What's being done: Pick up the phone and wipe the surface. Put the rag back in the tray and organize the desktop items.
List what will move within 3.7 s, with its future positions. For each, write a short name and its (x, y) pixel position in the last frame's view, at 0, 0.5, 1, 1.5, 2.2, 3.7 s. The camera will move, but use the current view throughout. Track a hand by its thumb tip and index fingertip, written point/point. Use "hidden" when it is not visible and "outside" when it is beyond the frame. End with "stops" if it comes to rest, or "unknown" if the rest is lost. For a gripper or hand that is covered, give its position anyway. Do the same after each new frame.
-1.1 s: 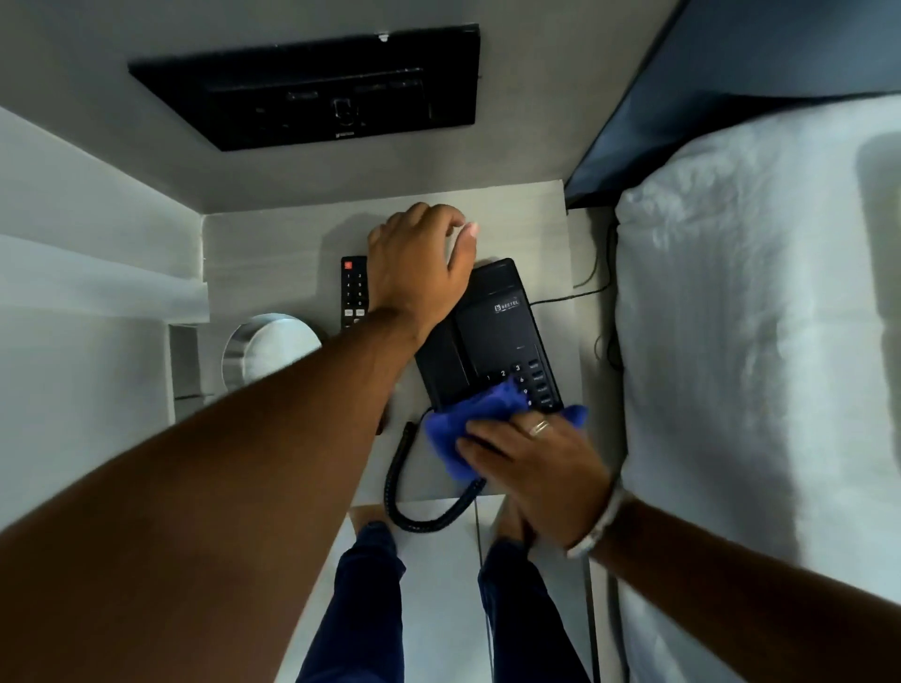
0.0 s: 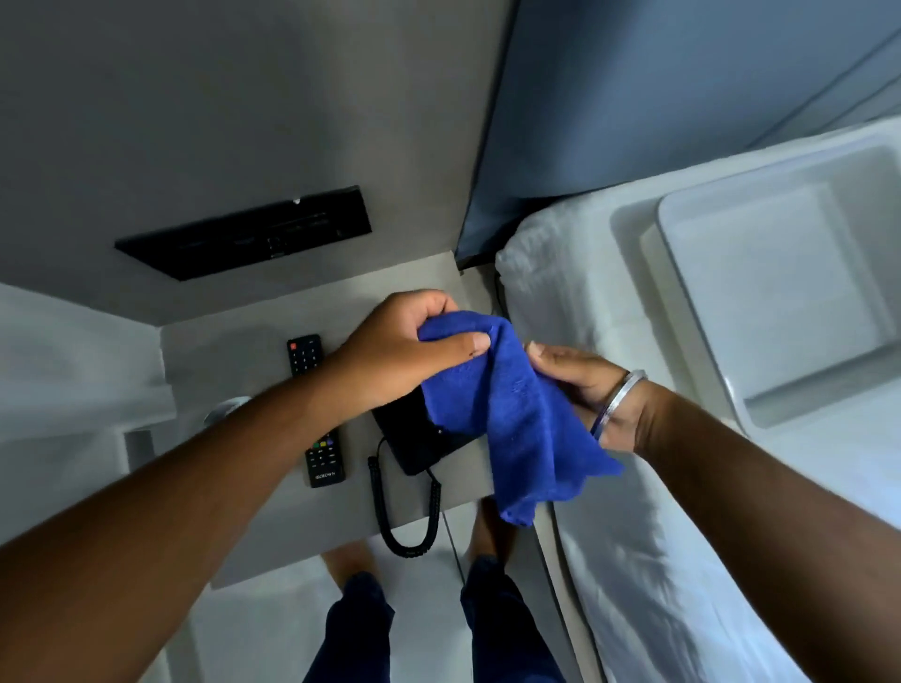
blue cloth rag: (510, 408) (429, 348) (756, 294) (764, 291) (764, 291) hidden
black corded desk telephone: (420, 423) (420, 423) (420, 423) (420, 423) (421, 371) (404, 368)
left hand: (482, 336)/(462, 340) (374, 319)/(367, 290) (803, 256)/(800, 193) (605, 297)/(594, 239) (405, 428)/(368, 328) (285, 481)/(231, 402)
right hand: (525, 347)/(484, 358) (517, 311)/(509, 329) outside (779, 279)/(766, 229) (453, 406)/(473, 355) (391, 474)/(374, 414)

